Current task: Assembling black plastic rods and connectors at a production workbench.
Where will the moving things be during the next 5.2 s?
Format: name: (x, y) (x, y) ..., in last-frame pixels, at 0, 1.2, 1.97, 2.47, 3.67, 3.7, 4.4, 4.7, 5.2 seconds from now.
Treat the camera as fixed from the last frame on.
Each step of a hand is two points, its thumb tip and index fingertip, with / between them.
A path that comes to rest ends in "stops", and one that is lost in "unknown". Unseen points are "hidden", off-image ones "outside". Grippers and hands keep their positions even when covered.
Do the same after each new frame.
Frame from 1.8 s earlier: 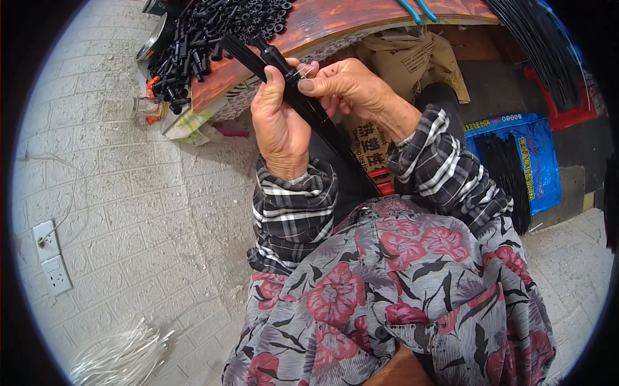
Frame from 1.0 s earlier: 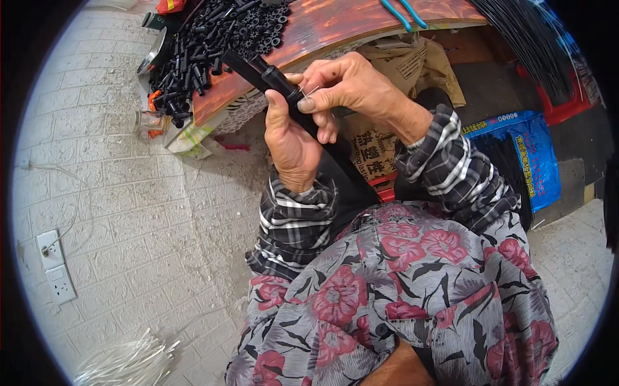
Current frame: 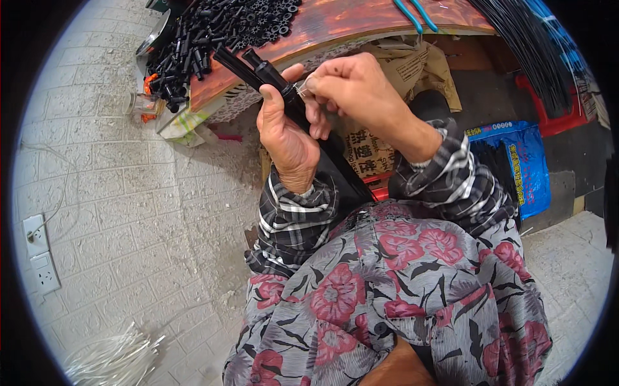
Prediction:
bundle of black rods with wired connector: (300, 114) (303, 123) (301, 114) (301, 107) (310, 109) (313, 108) (306, 116) (312, 115) (312, 113)
pliers with teal handles: (410, 8) outside (353, 96) (348, 83) (375, 91) (380, 93) (359, 107) (365, 95) (364, 91)
left hand: (254, 88)/(301, 69) (257, 96)/(302, 78) (247, 92)/(307, 72) (248, 90)/(309, 70) (326, 104)/(331, 81) (329, 105)/(334, 80) (250, 95)/(332, 84) (251, 95)/(340, 88) (256, 86)/(335, 80)
right hand: (312, 90)/(306, 97) (395, 10)/(416, 4) (376, 107)/(359, 87) (366, 84)/(366, 69) (390, 122)/(397, 91) (395, 128)/(403, 98) (385, 118)/(389, 109) (407, 97)/(404, 93) (396, 87)/(397, 80)

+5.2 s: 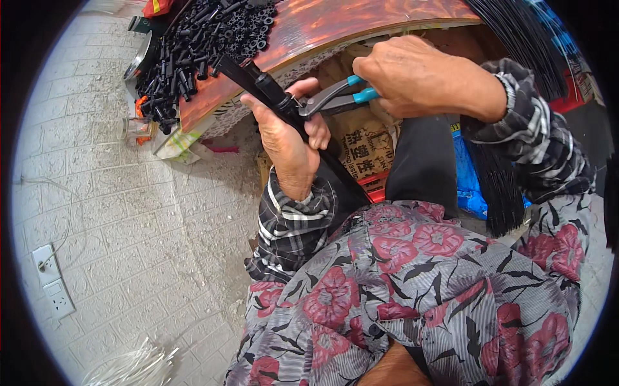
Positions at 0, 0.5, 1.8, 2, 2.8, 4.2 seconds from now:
bundle of black rods with wired connector: (298, 123) (288, 129) (284, 131) (287, 127) (277, 119) (288, 125)
pliers with teal handles: (344, 95) (341, 85) (326, 97) (327, 90) (322, 88) (349, 92)
left hand: (239, 103)/(319, 86) (232, 123)/(292, 80) (237, 116)/(288, 88) (241, 109)/(290, 84) (233, 99)/(279, 77) (306, 116)/(308, 85)
right hand: (380, 86)/(381, 79) (372, 87)/(362, 69) (342, 102)/(339, 84) (355, 92)/(339, 69) (352, 86)/(348, 70) (378, 102)/(375, 74)

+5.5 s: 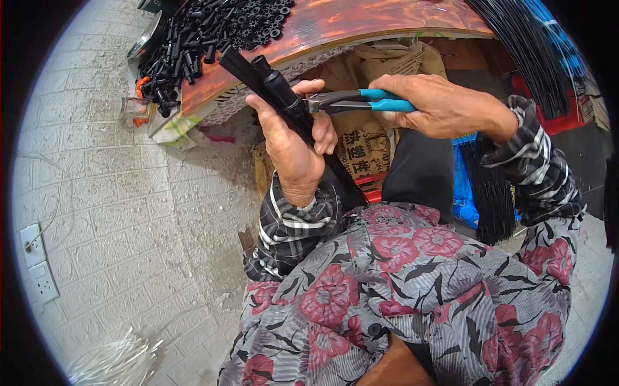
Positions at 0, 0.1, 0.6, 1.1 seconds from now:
right hand: (404, 127)/(389, 114) (397, 114)/(373, 88) (395, 99)/(378, 69) (383, 90)/(390, 85)

